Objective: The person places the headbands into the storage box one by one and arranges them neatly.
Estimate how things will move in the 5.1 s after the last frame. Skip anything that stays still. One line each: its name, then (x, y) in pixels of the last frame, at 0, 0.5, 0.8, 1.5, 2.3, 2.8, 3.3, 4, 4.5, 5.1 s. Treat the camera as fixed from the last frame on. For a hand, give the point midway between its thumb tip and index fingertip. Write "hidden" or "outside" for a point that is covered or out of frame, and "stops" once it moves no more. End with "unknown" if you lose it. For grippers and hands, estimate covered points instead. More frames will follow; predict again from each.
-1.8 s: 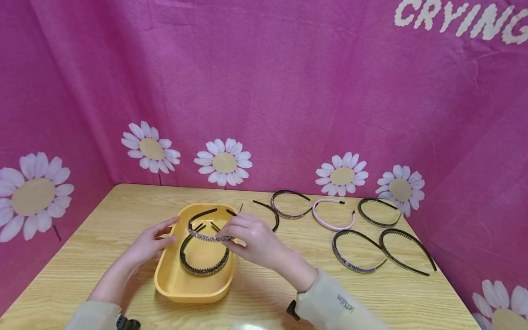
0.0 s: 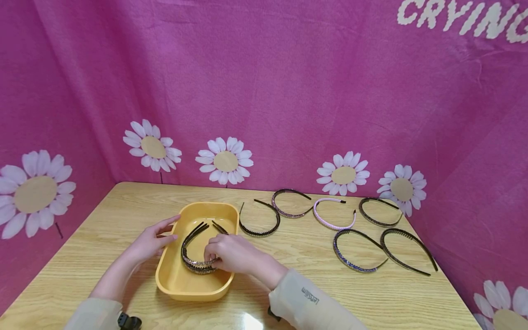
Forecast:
right hand: (216, 259) (217, 260) (217, 260) (216, 259) (219, 255) (238, 240) (260, 225) (272, 228) stops

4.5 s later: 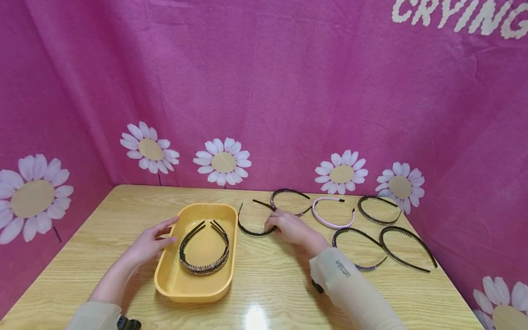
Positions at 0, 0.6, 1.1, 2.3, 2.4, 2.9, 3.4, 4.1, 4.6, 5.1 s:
black toothed headband: (257, 235) (258, 235) (259, 230) (250, 216) (246, 217) (227, 225) (207, 240) (201, 255) (200, 261) (200, 263)
right hand: (274, 226) (274, 228) (276, 226) (270, 214) (266, 214) (247, 222) (229, 235) (218, 247) (216, 255) (215, 258)

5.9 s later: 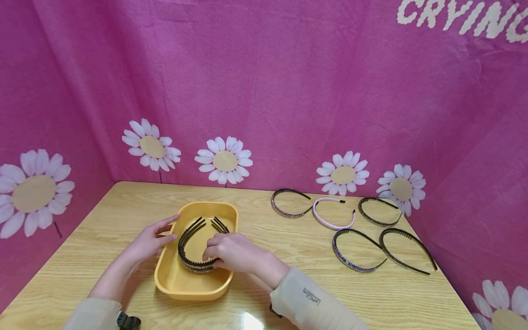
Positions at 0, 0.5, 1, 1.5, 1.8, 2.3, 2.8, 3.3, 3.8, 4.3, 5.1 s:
blue rhinestone headband: (344, 261) (344, 261) (344, 261) (344, 261) (344, 261) (344, 261) (344, 261) (344, 261) (342, 258) (340, 257) (337, 248)
right hand: (215, 260) (218, 257) (229, 246) (252, 233) (276, 226) (318, 224) (334, 235) (339, 240) (337, 247) stops

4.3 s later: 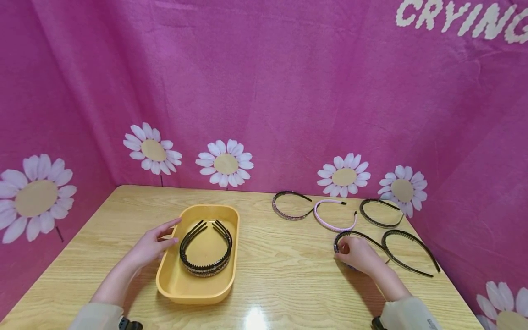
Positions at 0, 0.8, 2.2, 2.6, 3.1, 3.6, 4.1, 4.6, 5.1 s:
blue rhinestone headband: (342, 259) (340, 252) hidden hidden hidden (284, 212) (256, 218) (231, 230) (210, 246)
right hand: (337, 249) (338, 249) (337, 232) (330, 225) (323, 216) (302, 212) (275, 215) (249, 227) (229, 241)

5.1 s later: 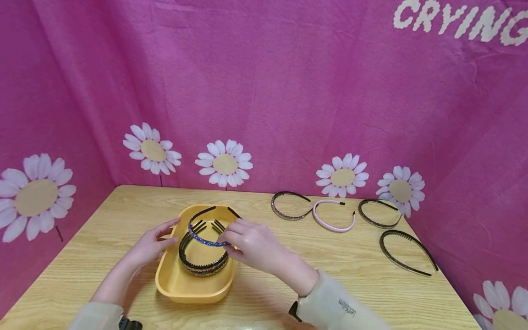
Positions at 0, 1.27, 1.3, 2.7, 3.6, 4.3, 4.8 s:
blue rhinestone headband: (209, 243) (199, 264) stops
right hand: (228, 240) (212, 257) (213, 257) (219, 252) (221, 252) (213, 258) (212, 258)

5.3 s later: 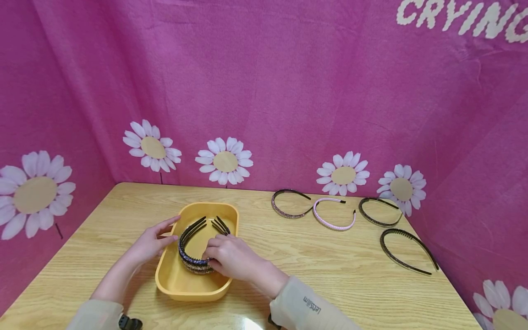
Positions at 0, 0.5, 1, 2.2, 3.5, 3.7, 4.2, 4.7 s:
right hand: (212, 257) (212, 258) (214, 259) (236, 231) (288, 203) (288, 206) (287, 212) (287, 215)

